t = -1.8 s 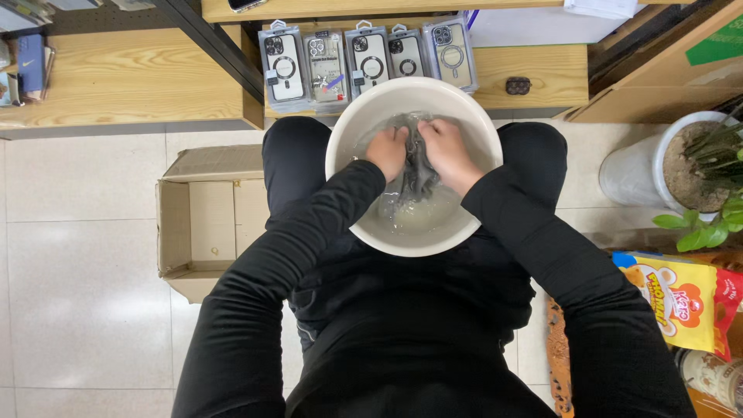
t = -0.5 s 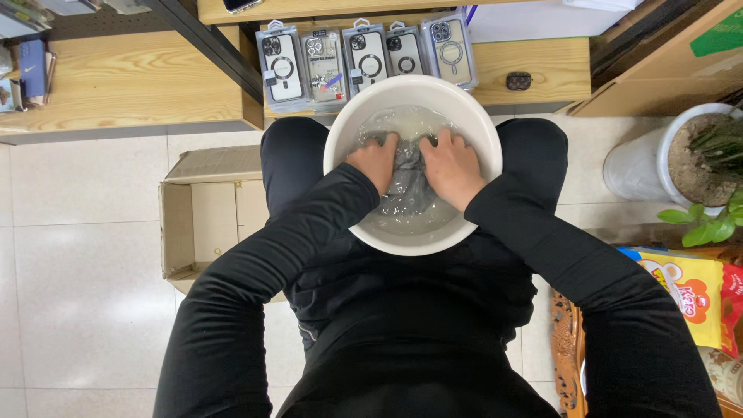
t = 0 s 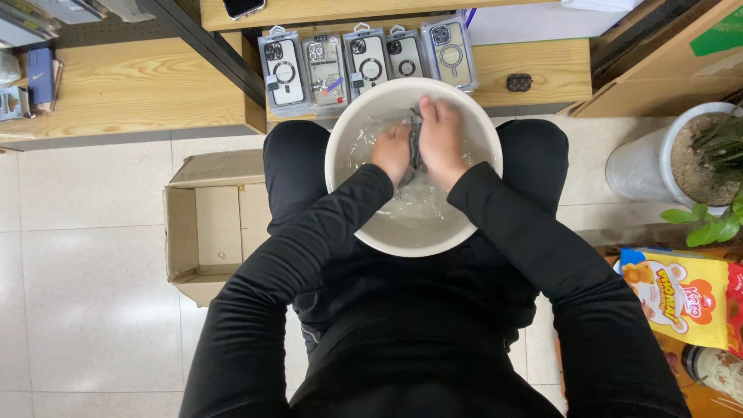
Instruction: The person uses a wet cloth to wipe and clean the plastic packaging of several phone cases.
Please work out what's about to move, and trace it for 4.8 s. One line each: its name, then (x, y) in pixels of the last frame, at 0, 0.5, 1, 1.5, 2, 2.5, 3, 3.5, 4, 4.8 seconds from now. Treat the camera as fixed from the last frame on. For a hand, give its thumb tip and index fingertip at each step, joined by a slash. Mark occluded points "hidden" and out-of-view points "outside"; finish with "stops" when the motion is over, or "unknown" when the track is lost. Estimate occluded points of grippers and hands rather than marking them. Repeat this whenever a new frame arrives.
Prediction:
gray cloth: (414, 145) (417, 155) (407, 151) (404, 137) (413, 155) (411, 160) (416, 170) (409, 151) (415, 156) (412, 166)
left hand: (408, 121)/(411, 132) (407, 132)/(414, 142) (404, 172)/(388, 144) (392, 138)/(390, 131) (416, 127)/(417, 144) (402, 120)/(404, 138) (413, 130)/(418, 150) (397, 168)/(389, 155) (414, 125)/(405, 135) (403, 121)/(408, 136)
right hand: (428, 99)/(419, 117) (420, 120)/(417, 135) (421, 159)/(427, 144) (424, 127)/(427, 137) (419, 114)/(411, 134) (414, 137)/(404, 153) (422, 127)/(409, 147) (422, 166)/(429, 159) (423, 118)/(418, 135) (418, 136)/(408, 152)

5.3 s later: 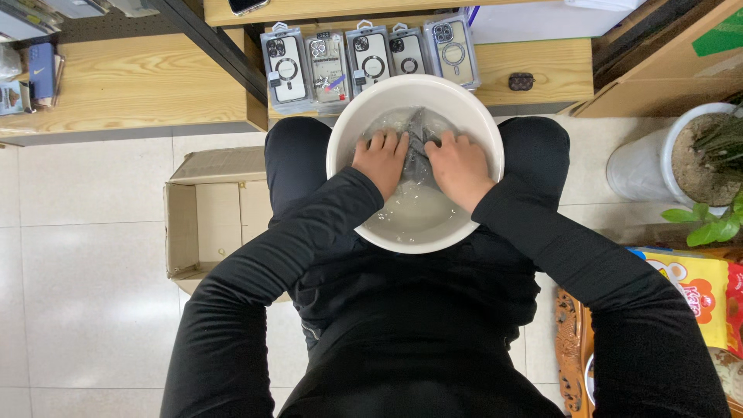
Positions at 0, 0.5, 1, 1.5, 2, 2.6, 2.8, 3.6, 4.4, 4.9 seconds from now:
gray cloth: (417, 151) (411, 158) (415, 141) (413, 159) (411, 147) (419, 149) (415, 157) (411, 150) (425, 135) (408, 155)
left hand: (397, 163)/(408, 136) (394, 172)/(389, 137) (415, 166)/(417, 133) (393, 181)/(391, 160) (396, 147)/(392, 140) (416, 132)/(417, 147) (408, 128)/(408, 145) (398, 153)/(393, 144) (393, 148)/(387, 133) (391, 172)/(390, 159)
right hand: (438, 163)/(440, 161) (427, 139)/(426, 140) (431, 117)/(419, 108) (433, 175)/(428, 151) (424, 131)/(425, 129) (431, 123)/(423, 134) (422, 130)/(416, 142) (426, 139)/(424, 135) (442, 110)/(447, 109) (424, 180)/(427, 158)

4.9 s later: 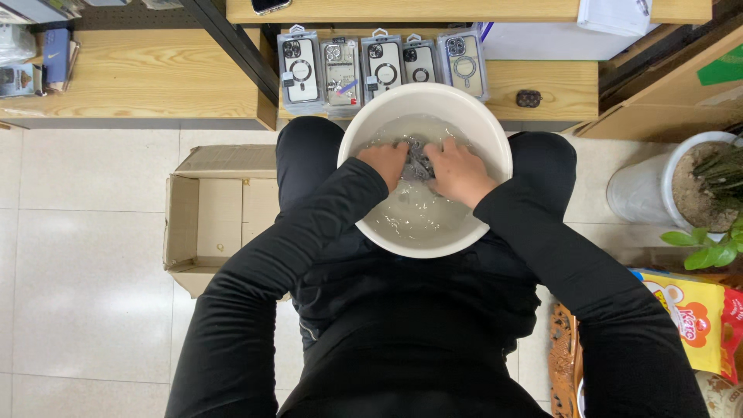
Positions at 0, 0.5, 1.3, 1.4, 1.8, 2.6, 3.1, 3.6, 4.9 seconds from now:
gray cloth: (417, 161) (432, 153) (421, 160) (420, 164) (425, 160) (418, 170) (418, 172) (452, 131) (448, 192)
left hand: (399, 177)/(399, 164) (438, 120)/(444, 125) (410, 177)/(396, 156) (402, 177)/(397, 160) (402, 177)/(395, 158) (403, 170)/(405, 145) (408, 192)/(406, 144) (424, 166)/(431, 151) (435, 168)/(456, 151)
right hand: (431, 186)/(436, 165) (448, 114)/(435, 129) (429, 183)/(438, 164) (431, 186)/(437, 168) (438, 142)/(430, 128) (429, 170)/(425, 165) (427, 152)/(420, 150) (487, 103)/(482, 91) (418, 199)/(418, 190)

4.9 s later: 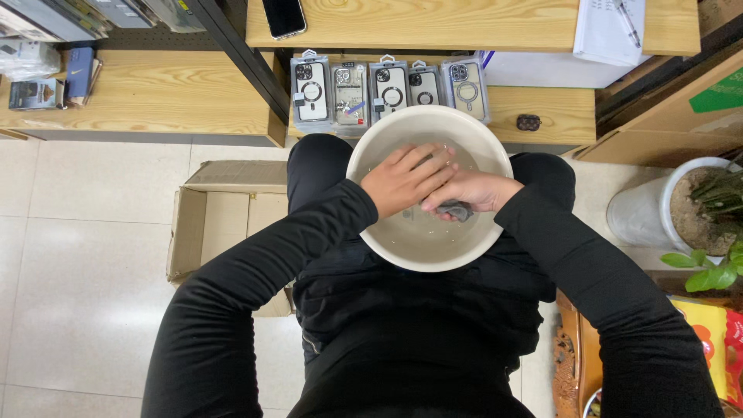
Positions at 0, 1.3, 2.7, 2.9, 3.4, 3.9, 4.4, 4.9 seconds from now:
gray cloth: (453, 208) (448, 194) (424, 180) (426, 178) (462, 205) (422, 166) (421, 162) (422, 173)
left hand: (441, 185)/(461, 168) (411, 204)/(438, 167) (432, 202)/(421, 205) (428, 193)/(417, 186) (439, 197)/(455, 180) (412, 168)/(406, 168) (427, 183)/(420, 182) (440, 192)/(427, 190)
right hand: (424, 214)/(424, 206) (429, 205)/(433, 206) (434, 169)/(439, 175) (438, 183)/(443, 184) (435, 221)/(455, 210) (415, 163)/(435, 179) (430, 159)/(433, 154) (425, 153)/(436, 163)

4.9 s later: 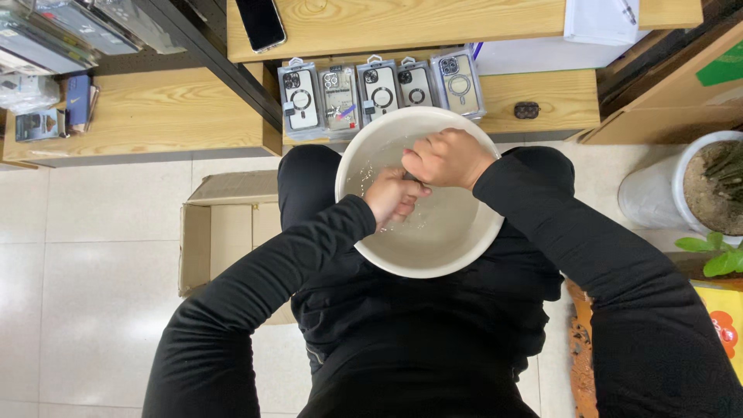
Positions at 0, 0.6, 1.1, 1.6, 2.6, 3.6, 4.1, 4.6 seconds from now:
gray cloth: (411, 178) (420, 173) (437, 192) (410, 158) (411, 151) (410, 143) (445, 97) (464, 71)
left hand: (431, 196)/(417, 195) (406, 198)/(415, 163) (415, 179)/(414, 177) (415, 173)/(412, 173) (431, 172)/(423, 175) (402, 171)/(397, 164) (441, 138)/(434, 82) (427, 42)/(408, 83)
right hand: (412, 157)/(424, 166) (419, 192)/(428, 191) (410, 211)/(435, 197) (422, 151)/(423, 148) (413, 158)/(424, 146) (430, 131)/(432, 140) outside/(471, 30) outside

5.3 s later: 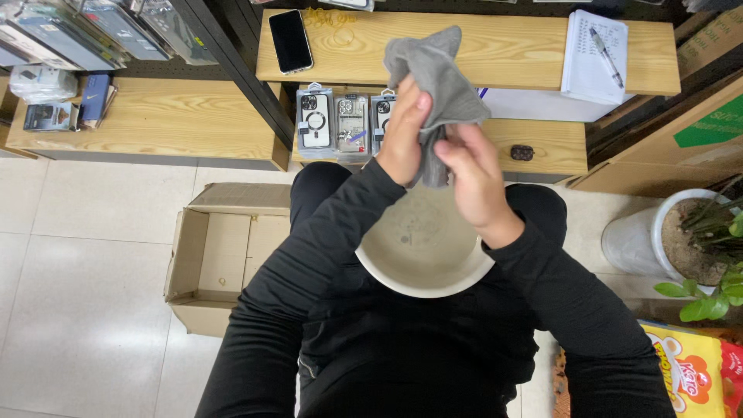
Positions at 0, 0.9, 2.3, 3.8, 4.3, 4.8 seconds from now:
gray cloth: (439, 93) (443, 170) (456, 52) (479, 53) stops
white plastic basin: (426, 221) (426, 221) (420, 233) (505, 141) (613, 185) (579, 242)
left hand: (421, 101)/(441, 67) (451, 177)/(446, 175) (395, 174)/(395, 157) (410, 195)/(411, 188) (452, 170)/(454, 159) (406, 185)/(405, 178)
right hand: (442, 150)/(436, 119) (459, 144)/(449, 131) (469, 68)/(458, 61) (580, 138)/(581, 130) (674, 229)/(679, 221) (589, 279)/(604, 282)

